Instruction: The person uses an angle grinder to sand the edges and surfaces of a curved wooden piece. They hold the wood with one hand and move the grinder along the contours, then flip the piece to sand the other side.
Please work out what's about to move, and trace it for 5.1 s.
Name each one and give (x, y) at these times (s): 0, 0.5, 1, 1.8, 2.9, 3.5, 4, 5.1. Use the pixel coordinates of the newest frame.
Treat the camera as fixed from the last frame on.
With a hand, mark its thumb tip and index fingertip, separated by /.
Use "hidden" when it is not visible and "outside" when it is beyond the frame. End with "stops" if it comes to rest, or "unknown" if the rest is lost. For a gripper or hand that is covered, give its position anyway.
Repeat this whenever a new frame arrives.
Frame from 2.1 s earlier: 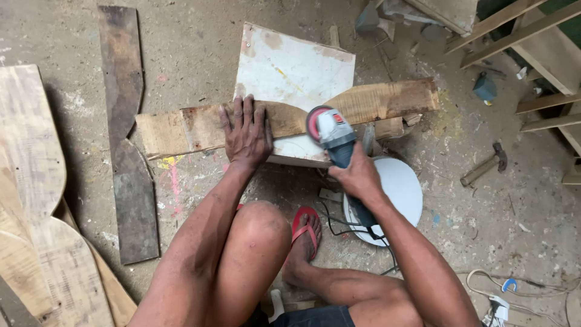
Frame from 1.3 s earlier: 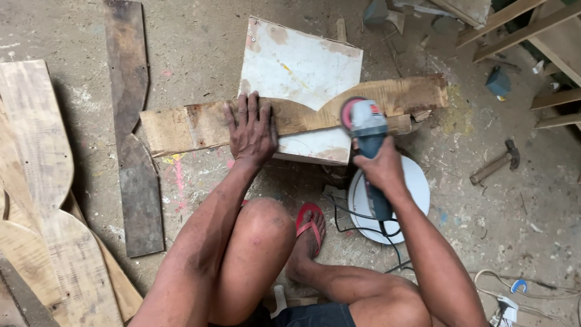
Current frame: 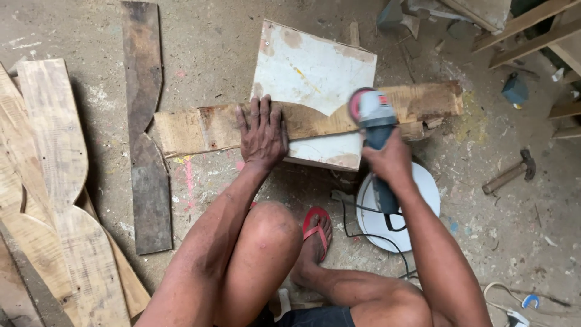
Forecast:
blue and silver angle grinder: (379, 144) (356, 147) (415, 127) (389, 129) (485, 119) (456, 115) (413, 122) (475, 129)
left hand: (284, 122)/(278, 109) (284, 121)/(278, 109) (283, 122)/(277, 111) (285, 123)/(278, 112) (285, 123)/(289, 103) stops
right hand: (357, 153)/(380, 141) (344, 161)/(366, 138) (399, 127)/(420, 120) (371, 135)/(392, 122) (471, 113)/(478, 114) (444, 110)/(462, 107) (399, 125)/(418, 117) (461, 124)/(479, 124)

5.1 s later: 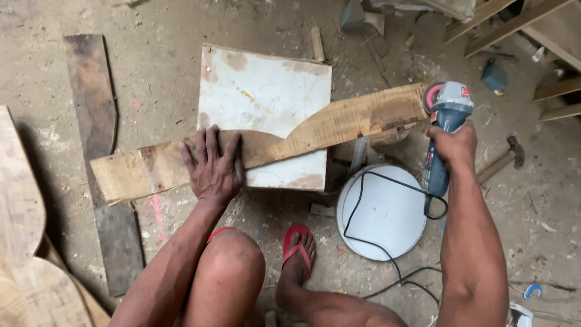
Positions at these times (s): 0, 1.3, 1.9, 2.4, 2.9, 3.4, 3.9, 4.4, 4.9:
blue and silver angle grinder: (446, 134) (366, 153) (405, 160) (408, 157) (430, 154) (451, 149) (431, 146) (436, 142) (421, 162)
right hand: (430, 130)/(449, 127) (350, 163)/(372, 149) (387, 164)/(407, 155) (387, 160)/(407, 151) (414, 156)/(434, 148) (435, 148)/(455, 142) (418, 149)/(435, 142) (423, 144)/(444, 136) (402, 165)/(425, 157)

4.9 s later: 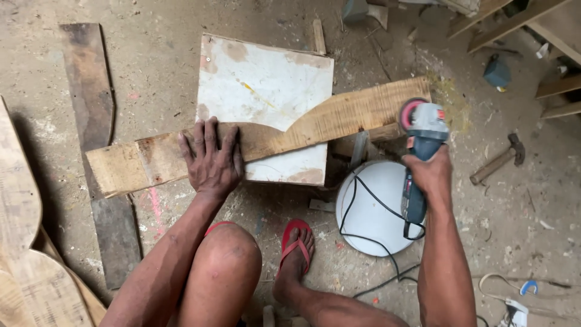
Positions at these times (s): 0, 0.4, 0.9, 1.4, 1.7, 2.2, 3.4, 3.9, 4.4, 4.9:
blue and silver angle grinder: (421, 157) (413, 156) (341, 171) (426, 157) (461, 158) (439, 142) (445, 137) (431, 124) (347, 144) (421, 116)
right hand: (403, 160)/(426, 152) (397, 159)/(419, 151) (330, 184)/(351, 161) (407, 163)/(429, 155) (443, 154)/(461, 154) (425, 137)/(438, 134) (431, 132)/(438, 130) (415, 125)/(432, 114) (330, 157)/(353, 139) (405, 113)/(419, 110)

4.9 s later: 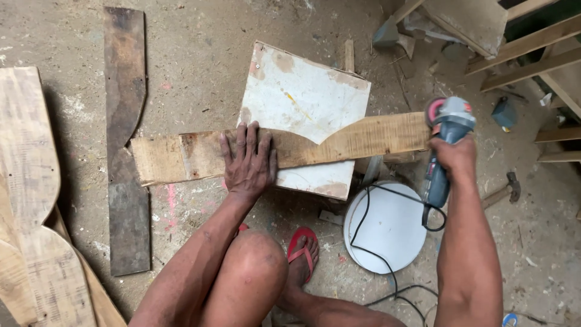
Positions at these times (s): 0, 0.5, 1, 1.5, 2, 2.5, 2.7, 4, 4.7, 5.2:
blue and silver angle grinder: (446, 147) (421, 164) (433, 176) (407, 184) (458, 173) (372, 173) (400, 162) (344, 194) (308, 182) (302, 180)
left hand: (274, 152)/(269, 135) (274, 152)/(269, 135) (274, 152)/(268, 135) (275, 154)/(269, 136) (275, 150)/(270, 133) (274, 152)/(268, 135) (274, 153)/(268, 135) (268, 154)/(261, 127) (265, 158)/(257, 129) (255, 161)/(253, 133)
right hand: (431, 142)/(443, 142) (402, 167)/(422, 159) (410, 175)/(433, 170) (390, 189)/(413, 178) (444, 167)/(464, 167) (360, 183)/(380, 168) (380, 169)/(401, 158) (321, 199)/(345, 186) (289, 184)/(314, 171) (285, 185)/(309, 170)

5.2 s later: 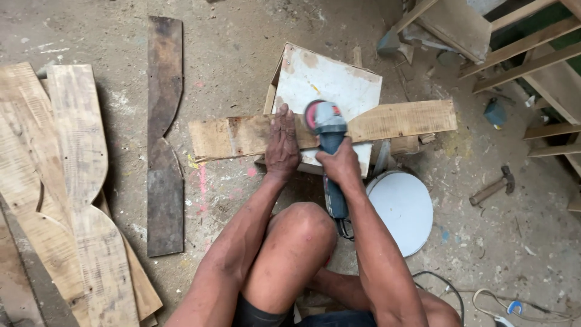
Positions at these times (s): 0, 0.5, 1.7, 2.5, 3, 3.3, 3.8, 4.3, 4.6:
blue and silver angle grinder: (331, 153) (355, 176) (515, 256) (499, 279) (464, 242) (431, 206) (347, 170) (354, 168) (380, 163)
light curved wooden plank with dark patches: (324, 131) (326, 134) (332, 132) (256, 37) (303, 138) (296, 144) (292, 157) stops
left hand: (288, 140)/(290, 112) (283, 139)/(287, 111) (342, 149)/(340, 123) (301, 58)/(285, 64) (334, 153)/(324, 162) (304, 151)/(307, 132) (280, 185)/(285, 151) (274, 185)/(287, 150) (272, 184)/(289, 149)
right hand: (318, 156)/(336, 146) (341, 178)/(362, 169) (516, 246)/(522, 248) (494, 278)/(496, 267) (454, 236)/(461, 230) (416, 202)/(427, 197) (334, 173)/(352, 163) (340, 167)/(364, 156) (365, 156)/(395, 145)

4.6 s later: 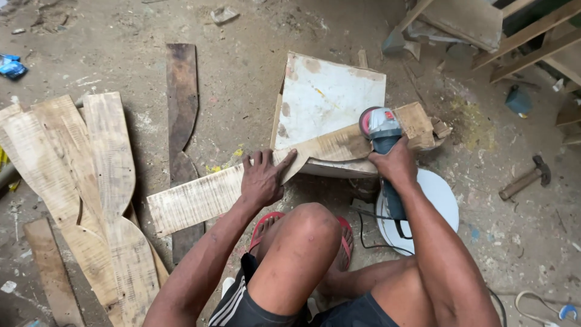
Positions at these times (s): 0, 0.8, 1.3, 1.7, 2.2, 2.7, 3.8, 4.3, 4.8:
blue and silver angle grinder: (387, 157) (428, 139) (441, 137) (419, 138) (375, 157) (360, 163) (444, 144) (398, 158) (365, 172)
right hand: (370, 151)/(401, 138) (414, 136)/(437, 131) (432, 130)/(439, 132) (402, 135)/(423, 132) (352, 151)/(377, 146) (344, 166)/(365, 154) (431, 141)/(454, 139) (384, 157)/(406, 150) (352, 177)/(372, 165)

